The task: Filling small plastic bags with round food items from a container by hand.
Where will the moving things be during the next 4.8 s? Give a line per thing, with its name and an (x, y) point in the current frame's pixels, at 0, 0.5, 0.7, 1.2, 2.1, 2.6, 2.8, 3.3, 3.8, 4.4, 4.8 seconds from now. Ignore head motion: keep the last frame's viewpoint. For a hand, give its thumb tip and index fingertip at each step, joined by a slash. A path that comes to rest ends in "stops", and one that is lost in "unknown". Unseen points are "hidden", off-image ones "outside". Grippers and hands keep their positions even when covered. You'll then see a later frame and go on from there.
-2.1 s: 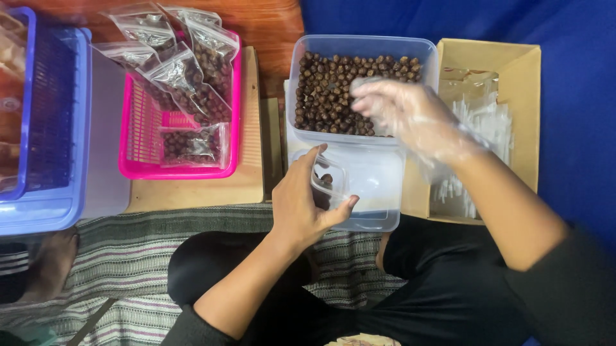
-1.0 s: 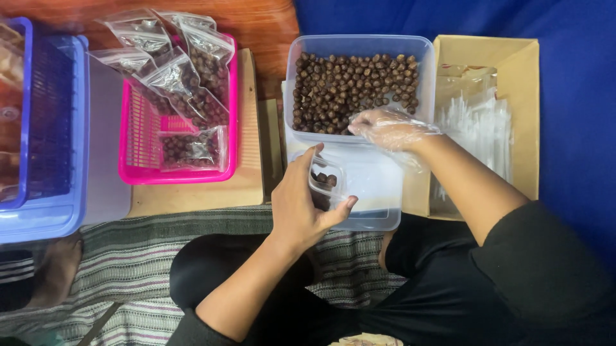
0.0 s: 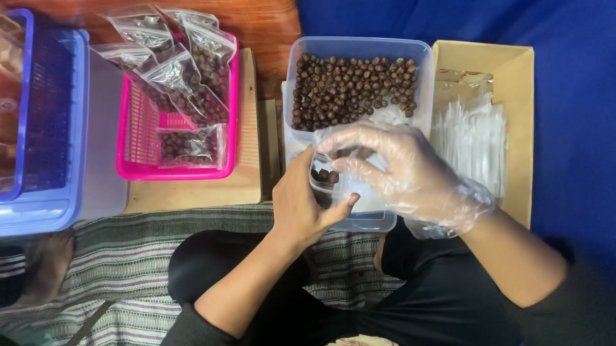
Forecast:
small clear zip bag of brown balls: (325, 183) (321, 188) (327, 185) (325, 185) (326, 185) (324, 185) (321, 195) (323, 194) (323, 163) (325, 160) (319, 166)
left hand: (354, 196)/(316, 145) (353, 201)/(317, 148) (357, 203)/(321, 147) (358, 204)/(320, 145) (356, 204)/(319, 145) (355, 201)/(320, 154) (354, 204)/(318, 149) (361, 213)/(329, 156) (299, 166)/(293, 142) (293, 157)/(294, 149) (290, 161)/(300, 154)
right hand: (335, 168)/(322, 148) (337, 186)/(320, 163) (365, 101)/(356, 98) (354, 123)/(364, 100) (369, 110)/(366, 92) (335, 176)/(324, 152) (322, 194)/(318, 177) (341, 195)/(342, 202) (366, 169)/(346, 150) (372, 163)/(336, 145) (351, 183)/(330, 146)

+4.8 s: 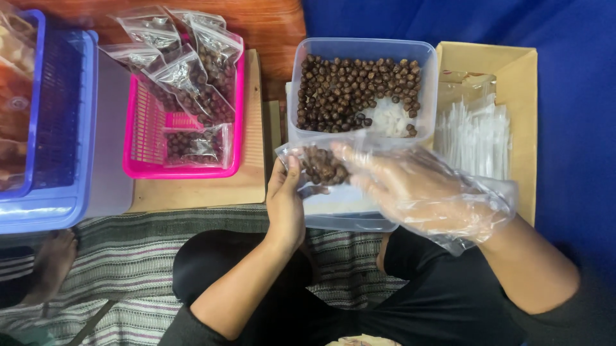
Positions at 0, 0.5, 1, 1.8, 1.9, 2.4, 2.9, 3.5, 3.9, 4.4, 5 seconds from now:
small clear zip bag of brown balls: (323, 164) (324, 167) (327, 170) (330, 182) (329, 183) (330, 183) (326, 178) (320, 167) (322, 165) (331, 155) (335, 157)
left hand: (295, 160)/(304, 153) (290, 161)/(307, 164) (304, 173)/(304, 161) (366, 211)/(334, 157) (362, 208)/(333, 160) (357, 207)/(332, 161) (352, 183)/(317, 143) (346, 172)/(305, 134) (348, 170)/(308, 132) (357, 161)/(319, 123) (358, 157)/(324, 119)
right hand: (355, 180)/(334, 144) (362, 174)/(330, 153) (365, 176)/(328, 148) (339, 192)/(329, 174) (336, 195)/(327, 184) (327, 209)/(327, 186) (356, 123)/(347, 117) (342, 130)/(342, 112) (357, 135)/(355, 126) (361, 115)/(354, 103) (371, 141)/(335, 115)

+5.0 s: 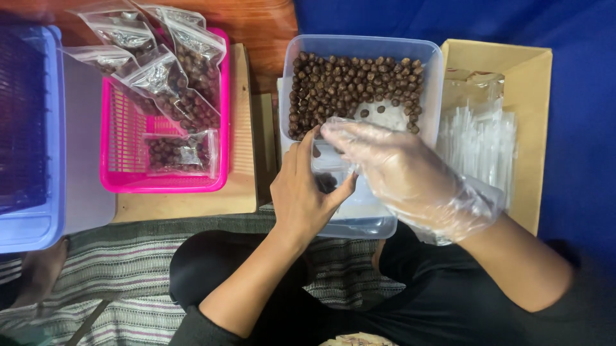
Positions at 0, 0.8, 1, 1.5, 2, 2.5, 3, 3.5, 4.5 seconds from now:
small clear zip bag of brown balls: (329, 173) (331, 170) (329, 174) (325, 173) (327, 175) (330, 177) (330, 193) (328, 191) (324, 188)
left hand: (354, 174)/(317, 131) (359, 180)/(319, 136) (356, 180)/(315, 136) (354, 182)/(312, 138) (355, 182)/(314, 139) (358, 183)/(318, 137) (361, 201)/(323, 146) (358, 199)/(320, 148) (354, 198)/(317, 147)
right hand: (368, 161)/(329, 135) (360, 127)/(362, 111) (352, 134)/(354, 122) (368, 134)/(364, 122) (380, 103)/(375, 85) (360, 152)/(342, 140) (339, 192)/(326, 174) (365, 123)/(377, 85) (360, 135)/(362, 126)

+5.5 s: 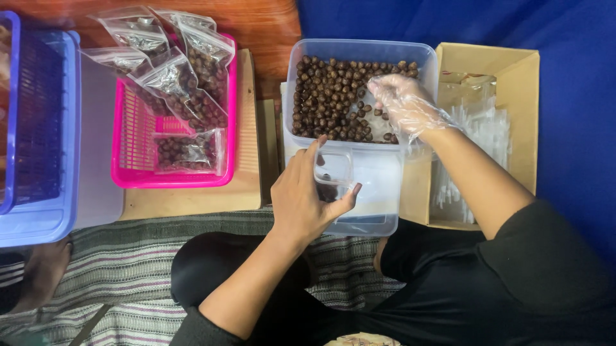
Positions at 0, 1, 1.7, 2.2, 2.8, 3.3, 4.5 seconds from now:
left hand: (360, 185)/(325, 138) (370, 200)/(331, 142) (358, 196)/(327, 160) (361, 186)/(325, 138) (355, 184)/(320, 138) stops
right hand: (370, 83)/(371, 88) (367, 204)/(329, 168) (331, 144)/(295, 130) (356, 112)/(355, 96) (356, 141)/(355, 128) (360, 110)/(356, 108) (370, 125)/(360, 119)

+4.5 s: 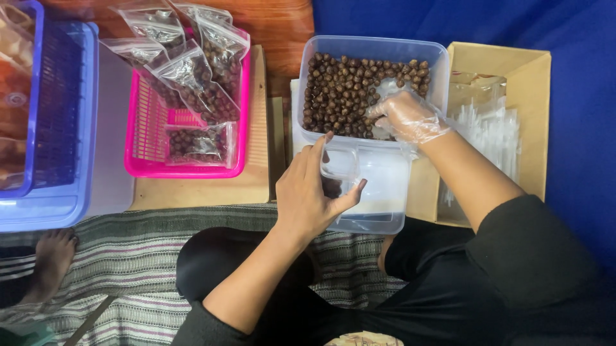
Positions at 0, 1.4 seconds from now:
right hand: (379, 124)/(369, 118) (356, 185)/(343, 167)

